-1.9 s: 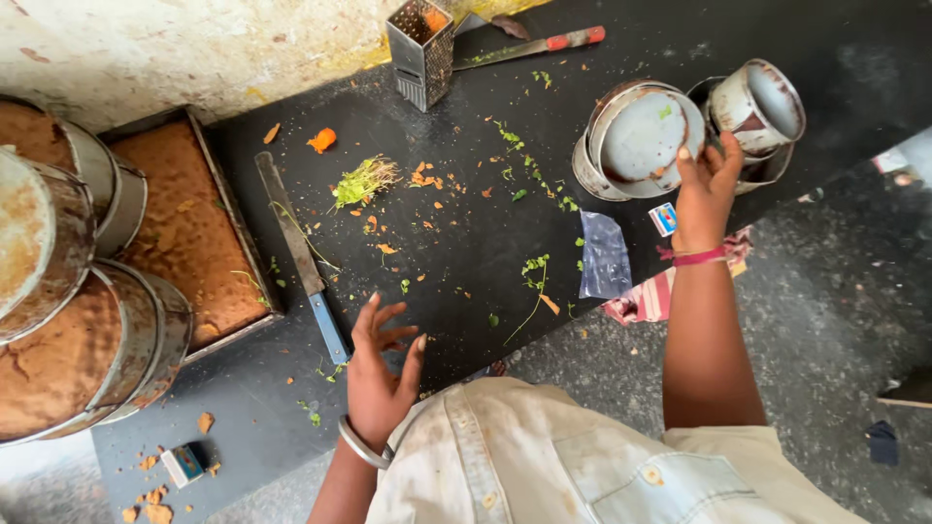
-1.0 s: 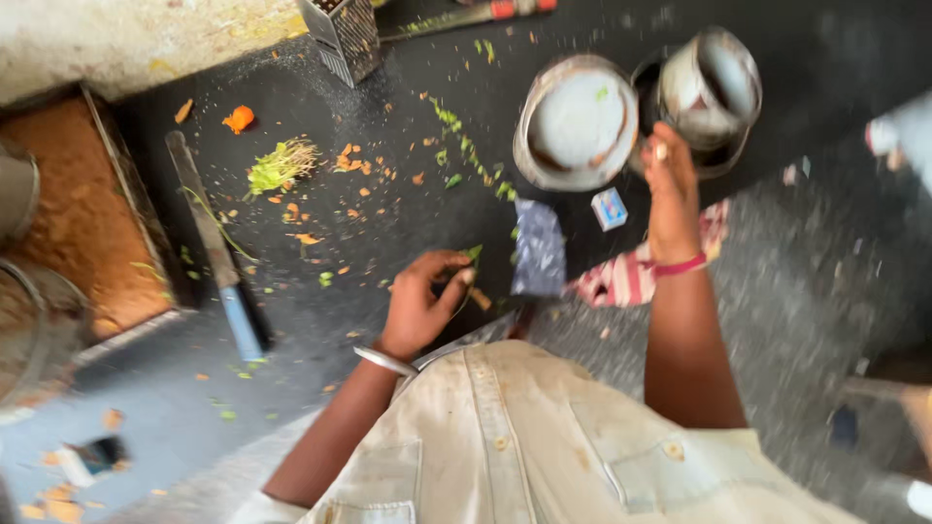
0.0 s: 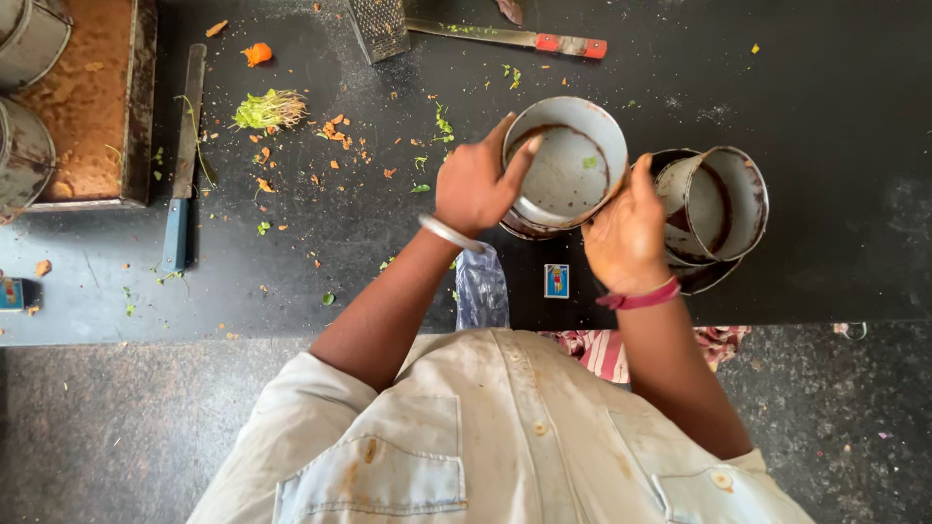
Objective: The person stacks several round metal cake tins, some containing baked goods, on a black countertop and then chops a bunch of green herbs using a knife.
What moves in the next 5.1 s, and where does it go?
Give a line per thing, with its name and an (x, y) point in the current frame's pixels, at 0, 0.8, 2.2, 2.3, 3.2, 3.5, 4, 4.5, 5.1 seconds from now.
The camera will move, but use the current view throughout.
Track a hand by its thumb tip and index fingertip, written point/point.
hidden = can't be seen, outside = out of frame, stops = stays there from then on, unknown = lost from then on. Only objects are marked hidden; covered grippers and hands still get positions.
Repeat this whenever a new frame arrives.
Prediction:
stack of round metal cake tins: (562, 164) (553, 153) (533, 156) (530, 152) (527, 150) (528, 152) (531, 147) (526, 143) (499, 135)
left hand: (536, 143)/(509, 115) (521, 146)/(505, 116) (513, 137)/(490, 96) (501, 137)/(491, 100) (496, 153)/(486, 115) (498, 156)/(488, 115) (494, 147)/(490, 115) (464, 130)/(478, 111) (456, 131)/(461, 121)
right hand: (650, 157)/(582, 147) (629, 147)/(595, 120) (611, 163)/(580, 139) (610, 163)/(585, 136) (522, 217)/(578, 145) (520, 226)/(585, 147) (528, 217)/(594, 150) (610, 159)/(592, 136) (579, 140)/(546, 133)

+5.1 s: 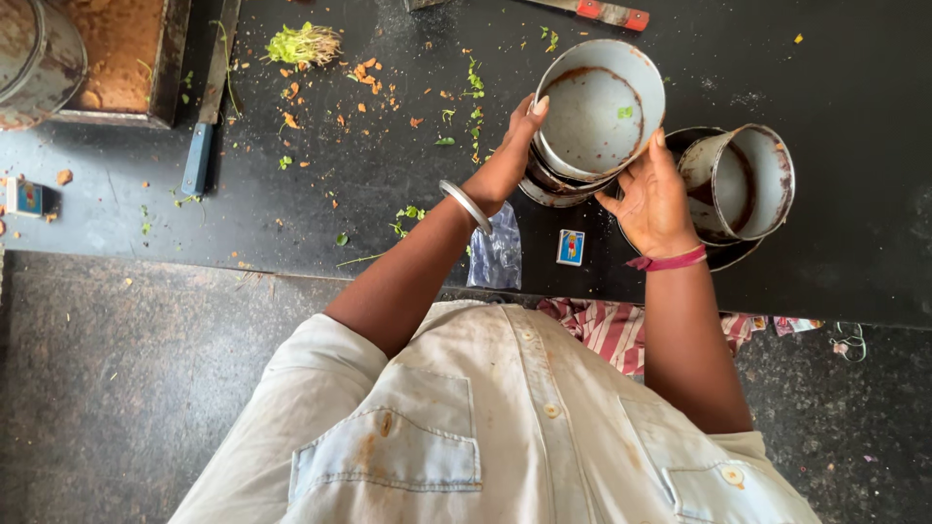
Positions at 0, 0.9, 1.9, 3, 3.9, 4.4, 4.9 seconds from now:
stack of round metal cake tins: (596, 116) (459, 177) (467, 261) (472, 306) hidden hidden hidden
small round metal cake tin: (738, 182) (738, 182) (738, 182) (738, 182) (738, 182) (738, 182) (846, 150)
large round metal cake tin: (705, 221) (705, 221) (705, 221) (705, 221) (705, 221) (705, 221) (739, 200)
left hand: (537, 106)/(531, 98) (385, 199)/(392, 158) (432, 246)/(442, 257) (448, 269)/(449, 256) (460, 264)/(469, 273) (496, 306)/(481, 311) (677, 245)/(677, 187)
right hand: (663, 133)/(620, 122) (528, 208)/(495, 181) (498, 242)/(489, 248) (517, 296)/(508, 290) (532, 293)/(527, 280) (803, 215)/(766, 236) (781, 207)/(778, 189)

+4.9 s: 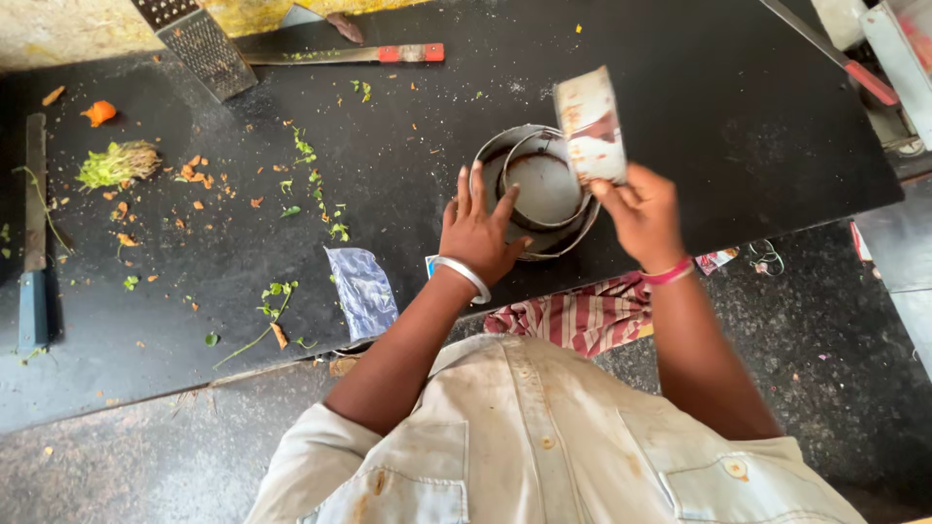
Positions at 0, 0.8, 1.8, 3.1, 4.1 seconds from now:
small round metal cake tin: (590, 127) (584, 176) (576, 160) (336, 358) (37, 442)
medium round metal cake tin: (543, 183) (543, 183) (543, 183) (340, 396) (67, 475)
large round metal cake tin: (536, 194) (565, 193) (562, 181) (341, 355) (79, 450)
left hand: (527, 244)/(511, 186) (541, 247)/(524, 203) (532, 203)/(483, 164) (316, 365)/(270, 347) (69, 484)/(66, 449)
right hand: (593, 187)/(588, 170) (585, 231)/(585, 224) (645, 138)/(634, 127) (404, 312)/(379, 288) (137, 315)/(145, 300)

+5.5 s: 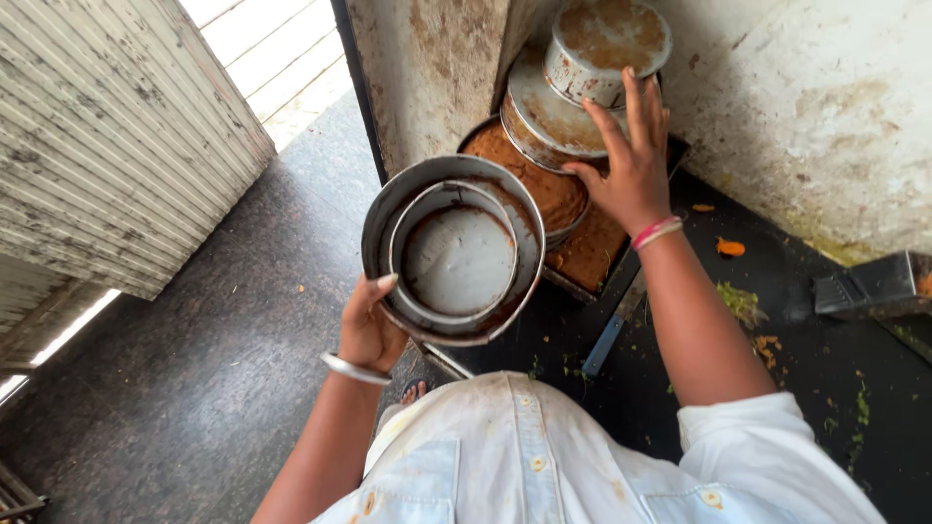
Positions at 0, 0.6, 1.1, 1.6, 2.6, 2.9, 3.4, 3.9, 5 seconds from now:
medium round metal cake tin: (453, 255) (455, 239) (512, 256) (520, 262) (568, 217) (581, 204) stops
large round metal cake tin: (453, 250) (453, 236) (511, 251) (484, 294) (537, 152) (542, 142) (612, 140) stops
small matchbox: (459, 309) (459, 309) (459, 309) (459, 309) (459, 309) (459, 309) (459, 309) (498, 315) (613, 301)
left hand: (389, 279)/(408, 244) (387, 265)/(401, 236) (448, 265)/(445, 224) (430, 293)/(424, 264) (501, 249)/(482, 194) (499, 144)/(421, 100) (490, 249)/(450, 187) (499, 338)/(505, 303) (608, 317)/(616, 273)
right hand: (562, 164)/(588, 96) (583, 189)/(606, 152) (558, 289)/(610, 217) (562, 238)/(583, 244) (580, 282)/(589, 244) (568, 319)/(584, 258) (566, 304)/(579, 249) (646, 382)/(659, 362) (614, 404)/(649, 363)

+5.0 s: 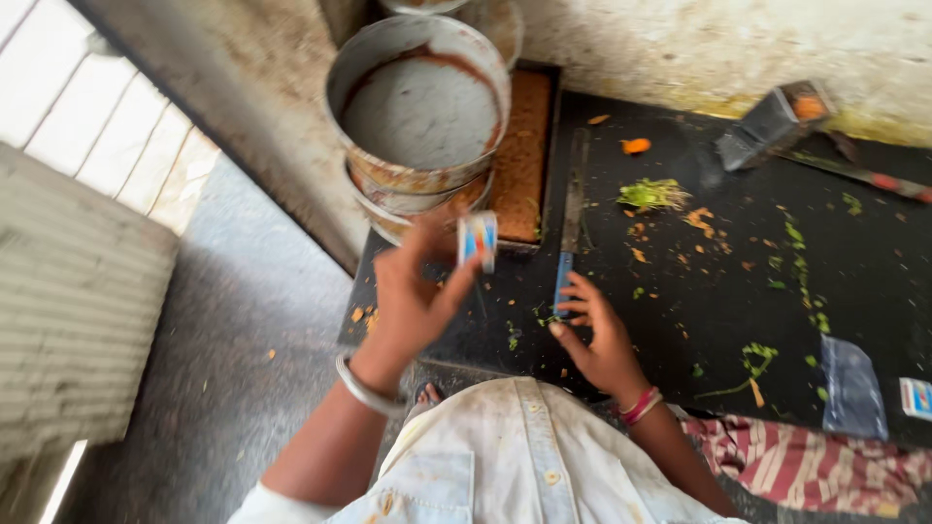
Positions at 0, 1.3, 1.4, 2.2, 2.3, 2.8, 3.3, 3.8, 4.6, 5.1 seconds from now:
small matchbox: (478, 240) (461, 70) (461, 70) (461, 70) (461, 70) (461, 70) hidden hidden hidden hidden
long knife with blue handle: (571, 226) (580, 209) (580, 233) (702, 296) (724, 306) (742, 300) (718, 301) (666, 311) (637, 365) (626, 316)
bunch of green herbs: (652, 195) (652, 195) (652, 195) (652, 195) (652, 195) (659, 189) (642, 355) (659, 350) (641, 341) (636, 338)
left hand: (481, 257)/(465, 213) (557, 294)/(544, 258) (568, 312)/(565, 275) (582, 340)/(578, 326) (598, 301)/(596, 291) (645, 196)/(656, 173) (607, 356)/(628, 335) (629, 357)/(633, 354) (612, 340)/(615, 341) (616, 342)/(620, 336)
right hand: (551, 327)/(568, 275) (603, 325)/(607, 290) (632, 330)/(632, 300) (681, 380)/(695, 376) (682, 382)/(687, 384) (715, 389)/(716, 378) (703, 388)/(696, 377) (657, 407)/(661, 405) (634, 467)/(657, 460) (622, 408)/(644, 394)

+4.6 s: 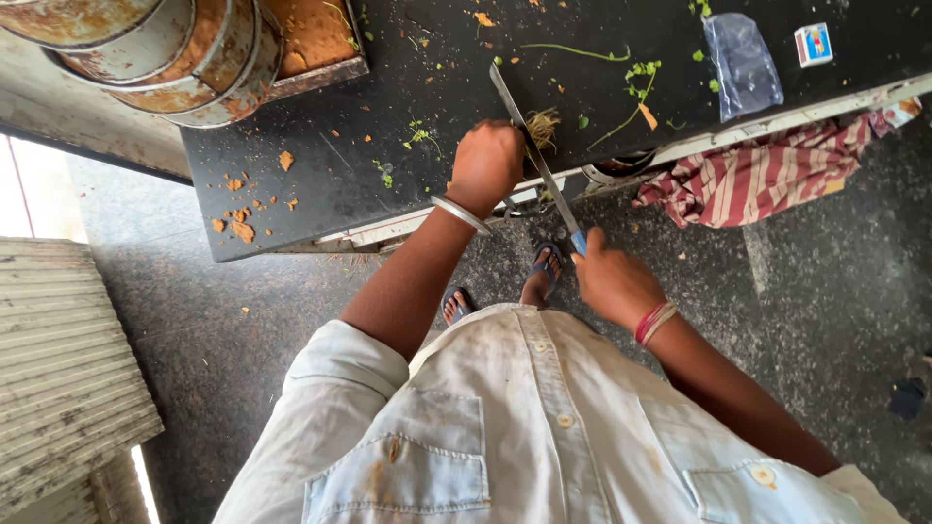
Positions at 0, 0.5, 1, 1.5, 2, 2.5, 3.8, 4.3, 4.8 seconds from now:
long knife with blue handle: (539, 160) (510, 117) (493, 95) (506, 94) (505, 104) (517, 146) (502, 129) (489, 120) (498, 130)
left hand: (510, 150)/(514, 150) (511, 149)/(512, 141) (498, 152)/(501, 148) (506, 155)/(504, 151) (503, 154)/(503, 152) (504, 159)/(506, 152) (495, 153)/(501, 149) (489, 152)/(494, 143) (489, 149)/(494, 141)
right hand: (578, 257)/(600, 241) (550, 211)/(567, 188) (528, 188)/(545, 185) (534, 181)/(550, 178) (528, 189)/(542, 186) (556, 237)/(571, 234) (536, 216)/(550, 220) (523, 215)/(539, 206) (534, 225)/(553, 210)

